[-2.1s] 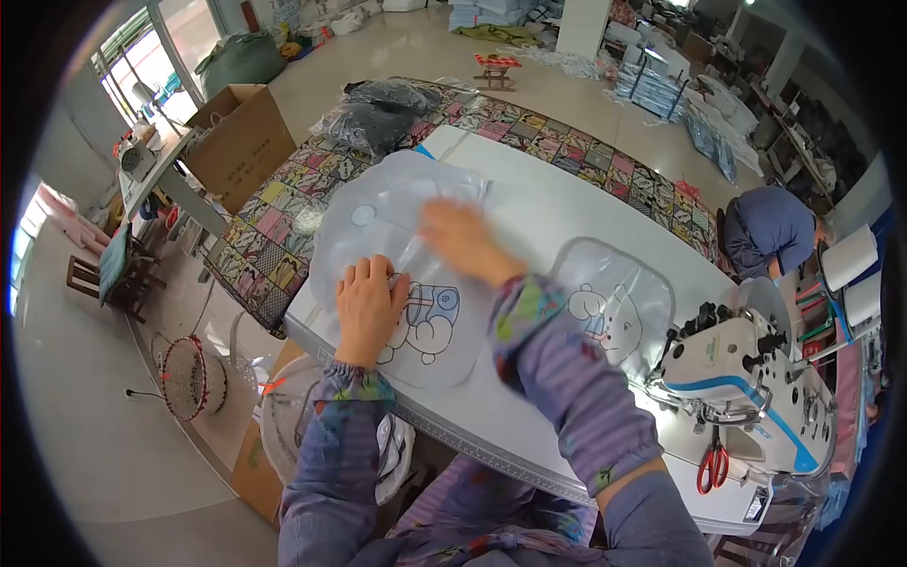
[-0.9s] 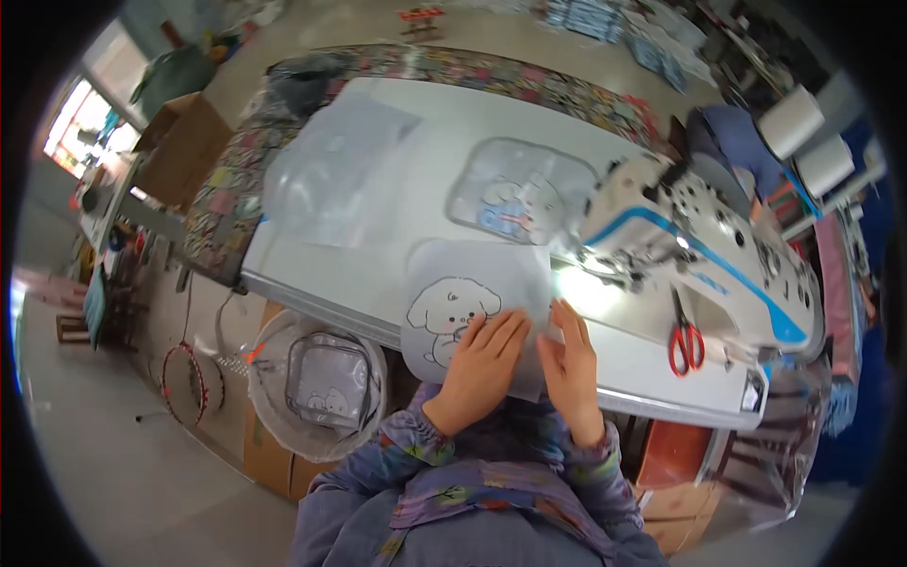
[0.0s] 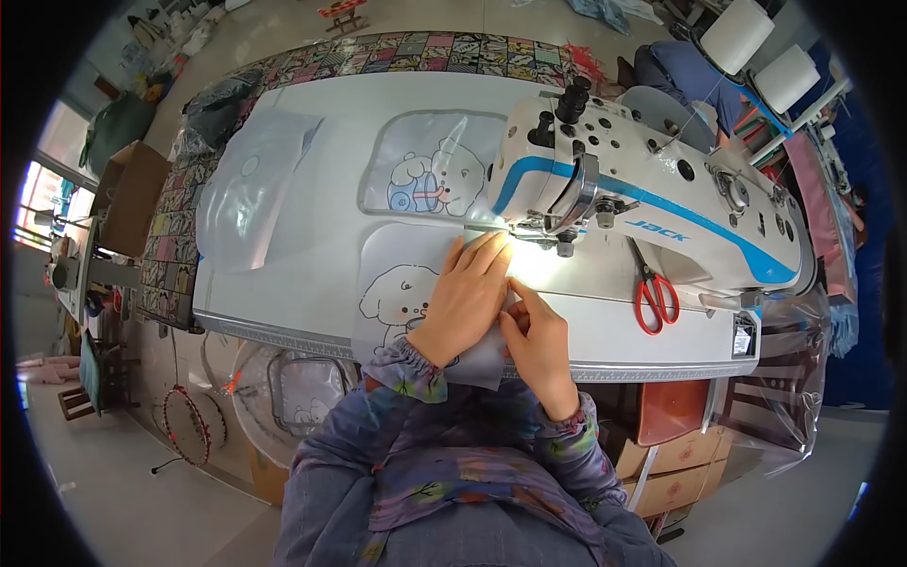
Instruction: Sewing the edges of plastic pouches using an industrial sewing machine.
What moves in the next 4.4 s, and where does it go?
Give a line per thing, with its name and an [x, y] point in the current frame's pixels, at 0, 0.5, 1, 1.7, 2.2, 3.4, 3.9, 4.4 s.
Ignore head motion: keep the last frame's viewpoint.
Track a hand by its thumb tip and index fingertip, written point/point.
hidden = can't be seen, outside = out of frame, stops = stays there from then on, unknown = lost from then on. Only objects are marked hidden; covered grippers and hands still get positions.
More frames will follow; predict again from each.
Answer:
red-handled scissors: [651, 288] [651, 288] [651, 288] [651, 288] [651, 288] [425, 299] [395, 286] [624, 296]
puppy-print plastic pouch: [434, 167] [434, 167] [434, 167] [434, 167] [434, 167] [378, 147] [330, 185] [290, 387]
puppy-print plastic pouch: [428, 302] [428, 288] [430, 253] [440, 202] [430, 177] [404, 269] stops
left hand: [500, 282]/[509, 247] [504, 264]/[502, 247] [489, 340]/[500, 318] [474, 279]/[494, 272] [480, 254]/[497, 242] [338, 178]/[338, 190] [347, 244]/[358, 214] [302, 411]/[301, 389]
right hand: [507, 315]/[511, 280] [501, 319]/[505, 292] [505, 309]/[506, 286] [510, 273]/[510, 250] [511, 271]/[510, 244] [427, 311]/[410, 277] [384, 289]/[383, 267] [637, 310]/[640, 283]

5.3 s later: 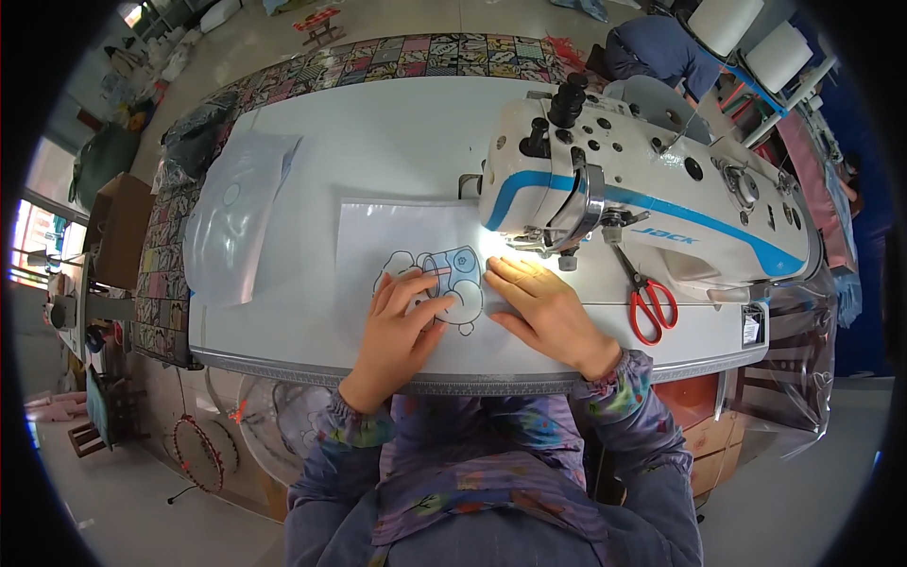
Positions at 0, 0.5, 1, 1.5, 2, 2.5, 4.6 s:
puppy-print plastic pouch: [418, 276] [419, 238] [409, 224] [426, 265] [427, 232] [415, 213] [419, 173]
plastic pouch with blue circle: [238, 215] [238, 215] [238, 215] [238, 215] [238, 215] [238, 215] [429, 334]
left hand: [438, 323]/[448, 303] [432, 292]/[464, 278] [434, 279]/[461, 256] [466, 324]/[478, 292] [457, 296]/[480, 282] [445, 280]/[478, 263] [486, 294]/[488, 280]
right hand: [497, 319]/[492, 274] [496, 315]/[494, 269] [493, 321]/[490, 270] [517, 307]/[498, 274] [520, 307]/[499, 272] [519, 306]/[495, 267] [499, 312]/[508, 268]

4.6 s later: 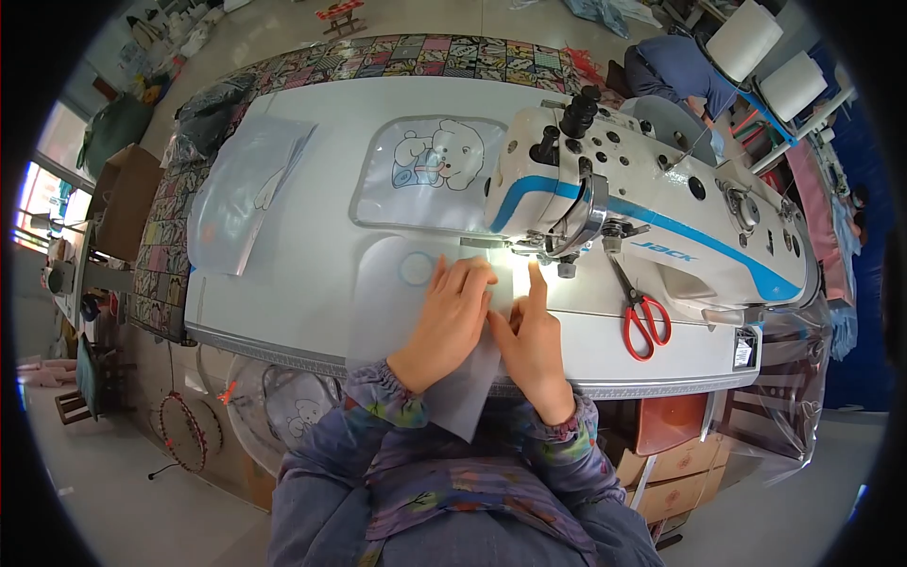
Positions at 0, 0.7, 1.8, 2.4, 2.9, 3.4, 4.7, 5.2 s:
red-handled scissors: [639, 309] [639, 309] [639, 309] [639, 309] [643, 300] [632, 307] [599, 327] [660, 305]
puppy-print plastic pouch: [429, 173] [429, 173] [429, 173] [429, 173] [429, 173] [314, 146] [289, 406] [289, 406]
plastic pouch with blue circle: [425, 329] [426, 314] [438, 241] [428, 200] [421, 207] [377, 288] [377, 288] [418, 278]
left hand: [486, 294]/[489, 280] [490, 290]/[503, 259] [468, 305]/[493, 298] [476, 271]/[496, 254] [460, 242]/[469, 234] [247, 149]/[258, 123] [262, 407]/[249, 388] [430, 321]/[439, 284]
right hand: [497, 313]/[509, 271] [501, 322]/[507, 283] [506, 296]/[507, 268] [505, 288]/[508, 259] [612, 310]/[619, 286] [632, 325]/[645, 295] [604, 341]/[609, 311] [526, 300]/[503, 267]

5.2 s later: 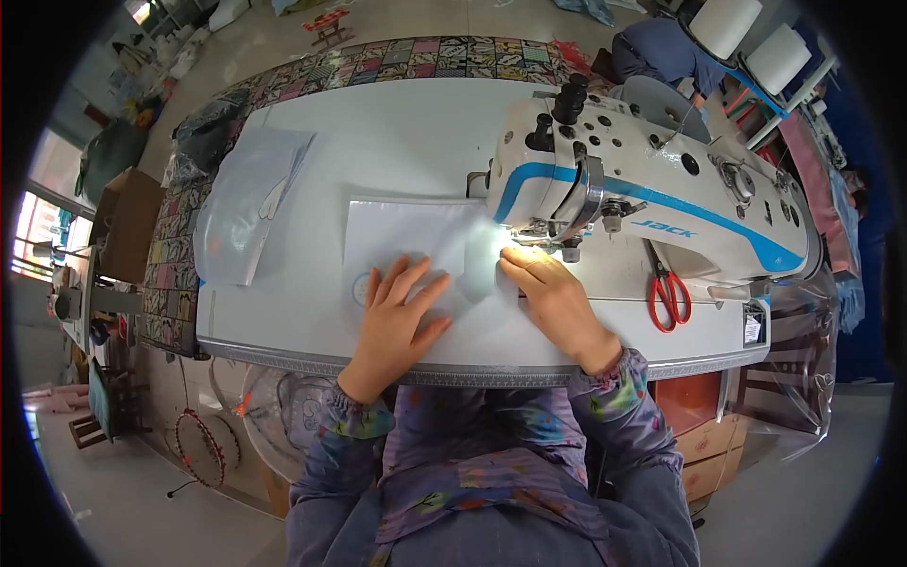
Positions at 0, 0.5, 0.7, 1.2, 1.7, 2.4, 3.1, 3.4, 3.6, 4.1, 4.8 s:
plastic pouch with blue circle: [425, 272] [429, 229] [427, 220] [429, 256] [443, 234] [420, 211] [427, 231] [429, 209] [427, 182] stops
plastic pouch with orange flower: [249, 206] [249, 206] [249, 206] [249, 206] [249, 206] [249, 206] [249, 206] [249, 206] [252, 200] [245, 200] [437, 328]
left hand: [439, 318]/[445, 281] [441, 273]/[455, 244] [444, 259]/[453, 228] [460, 304]/[459, 266] [462, 286]/[467, 256] [445, 282]/[475, 256] [461, 292]/[478, 265] [294, 222]/[280, 200] [268, 228]/[255, 219] [274, 243]/[271, 239] [495, 287]/[505, 254]
right hand: [531, 291]/[506, 260] [529, 293]/[506, 263] [527, 293]/[505, 262] [532, 295]/[508, 261] [532, 295]/[508, 262] [528, 295]/[506, 261] [531, 317]/[512, 298] [537, 293]/[514, 269] [539, 280]/[513, 252] [532, 295]/[510, 267] [507, 301]/[509, 265]

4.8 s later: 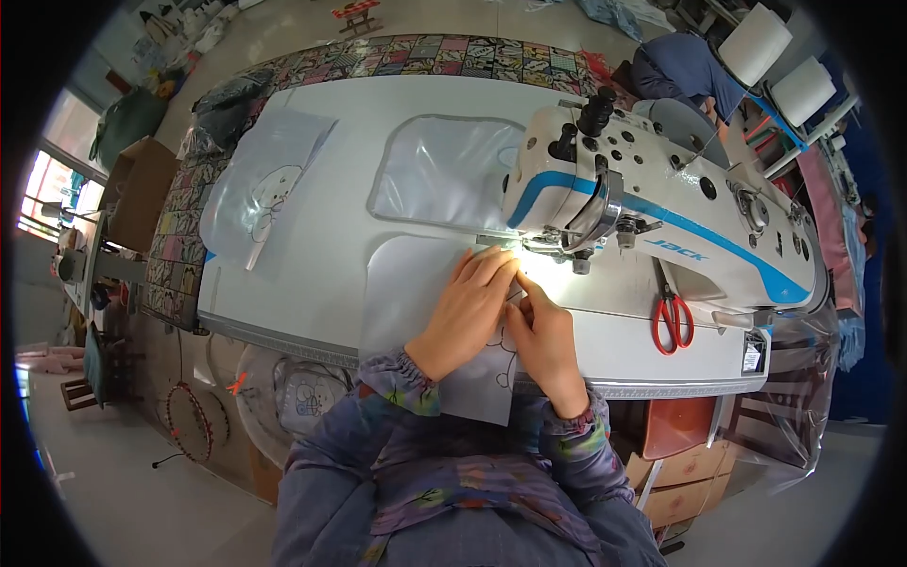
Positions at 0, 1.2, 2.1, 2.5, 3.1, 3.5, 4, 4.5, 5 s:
red-handled scissors: [669, 309] [669, 309] [669, 309] [669, 309] [589, 339] [359, 291] [491, 360] [663, 301] [666, 308]
plastic pouch with blue circle: [448, 173] [448, 173] [448, 173] [448, 173] [333, 127] [237, 245] [278, 382] [312, 392] [312, 392]
plastic pouch with orange flower: [439, 326] [443, 253] [440, 199] [432, 220] [427, 288] [427, 288] [427, 288] [427, 288] [437, 265]
left hand: [501, 291]/[515, 259] [480, 324]/[501, 309] [495, 268]/[518, 253] [507, 287]/[518, 270] [265, 148]/[272, 129] [203, 254]/[210, 231] [257, 404]/[257, 387] [261, 339]/[245, 324] [452, 317]/[463, 279]
right hand: [512, 306]/[518, 271] [518, 306]/[521, 274] [517, 286]/[518, 262] [556, 302]/[558, 276] [595, 373]/[594, 316] [356, 292]/[348, 274] [485, 372]/[486, 332] [637, 328]/[632, 297] [534, 303]/[512, 269]

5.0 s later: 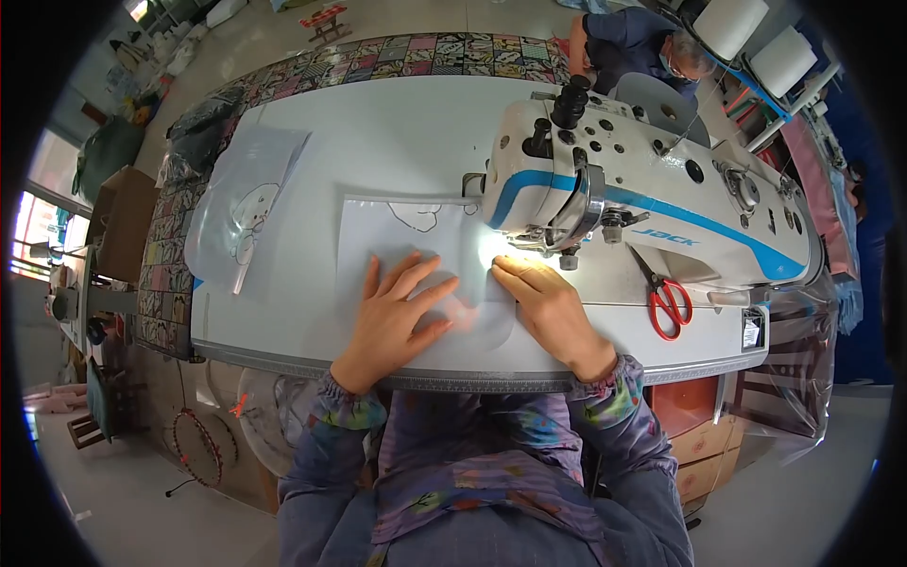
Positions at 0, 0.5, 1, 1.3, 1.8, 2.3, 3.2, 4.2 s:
plastic pouch with orange flower: [422, 272] [418, 240] [407, 223] [419, 257] [428, 245] [427, 206] [424, 235] [427, 176]
translucent cartoon-print plastic pouch: [244, 207] [244, 207] [244, 207] [244, 207] [244, 207] [244, 207] [244, 207] [427, 315]
left hand: [443, 321]/[451, 283] [444, 286]/[461, 268] [438, 269]/[457, 244] [455, 308]/[464, 273] [466, 300]/[472, 262] [444, 269]/[478, 261] [417, 266]/[421, 239] [475, 348]/[491, 323]
right hand: [525, 300]/[499, 267] [522, 303]/[499, 267] [515, 302]/[493, 267] [521, 302]/[497, 265] [522, 299]/[499, 267] [518, 300]/[496, 264] [536, 320]/[511, 298] [490, 309]/[484, 280]

